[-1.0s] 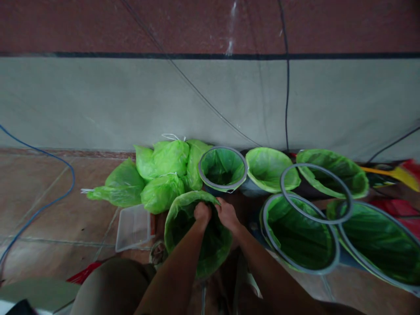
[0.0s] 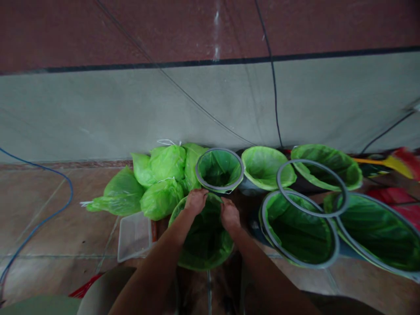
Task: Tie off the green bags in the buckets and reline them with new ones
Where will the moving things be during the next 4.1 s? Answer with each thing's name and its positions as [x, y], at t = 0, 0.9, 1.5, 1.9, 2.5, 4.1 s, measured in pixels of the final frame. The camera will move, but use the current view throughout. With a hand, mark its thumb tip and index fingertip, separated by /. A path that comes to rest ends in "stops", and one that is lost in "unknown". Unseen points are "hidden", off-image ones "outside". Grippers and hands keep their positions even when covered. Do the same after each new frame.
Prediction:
bucket lined with a green bag: [202, 231] [203, 234] [206, 235] [203, 235] [204, 239] [201, 240]
left hand: [206, 196]/[209, 194] [203, 206]/[202, 203] [200, 201]/[200, 199] [191, 193]/[188, 188] [193, 203]/[193, 206] [197, 201]/[198, 201]
right hand: [222, 205]/[220, 200] [230, 194]/[226, 196] [225, 208]/[220, 202] [232, 221]/[234, 215] [218, 204]/[217, 203] [211, 200]/[210, 195]

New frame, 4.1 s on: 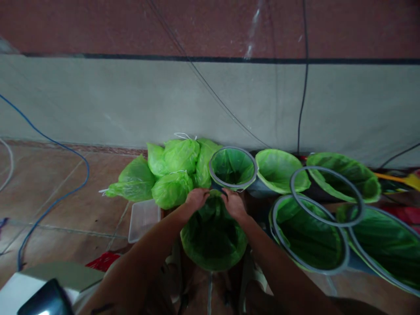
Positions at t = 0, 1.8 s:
left hand: [210, 195]/[210, 195] [196, 176]/[194, 180]

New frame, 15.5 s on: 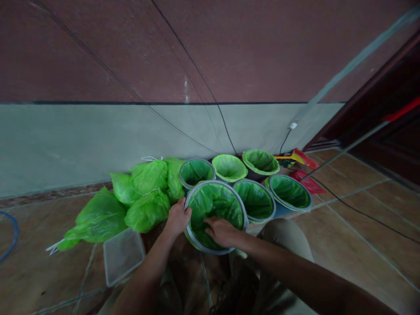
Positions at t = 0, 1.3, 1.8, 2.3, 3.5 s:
bucket lined with a green bag: [215, 217] [209, 219] [208, 219] [195, 235] [188, 248]
gray plastic retaining ring: [215, 217] [209, 219] [208, 219] [195, 234] [184, 248]
left hand: [187, 208]/[189, 207] [189, 217]/[188, 218] unknown

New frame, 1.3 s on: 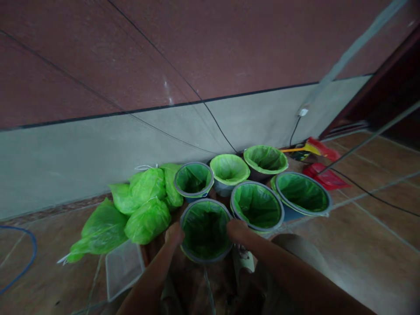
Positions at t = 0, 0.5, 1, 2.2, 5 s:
bucket lined with a green bag: [206, 230] [205, 230] [191, 249] [179, 267] [176, 243]
gray plastic retaining ring: [206, 230] [205, 230] [191, 248] [176, 267] [173, 242]

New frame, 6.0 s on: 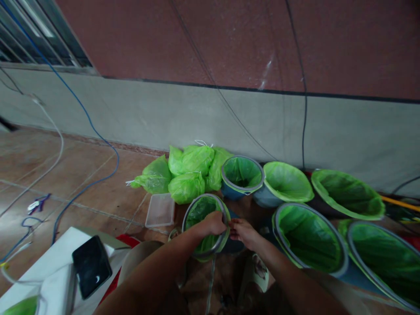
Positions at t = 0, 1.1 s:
bucket lined with a green bag: [209, 227] [208, 237]
gray plastic retaining ring: [205, 225] [203, 234]

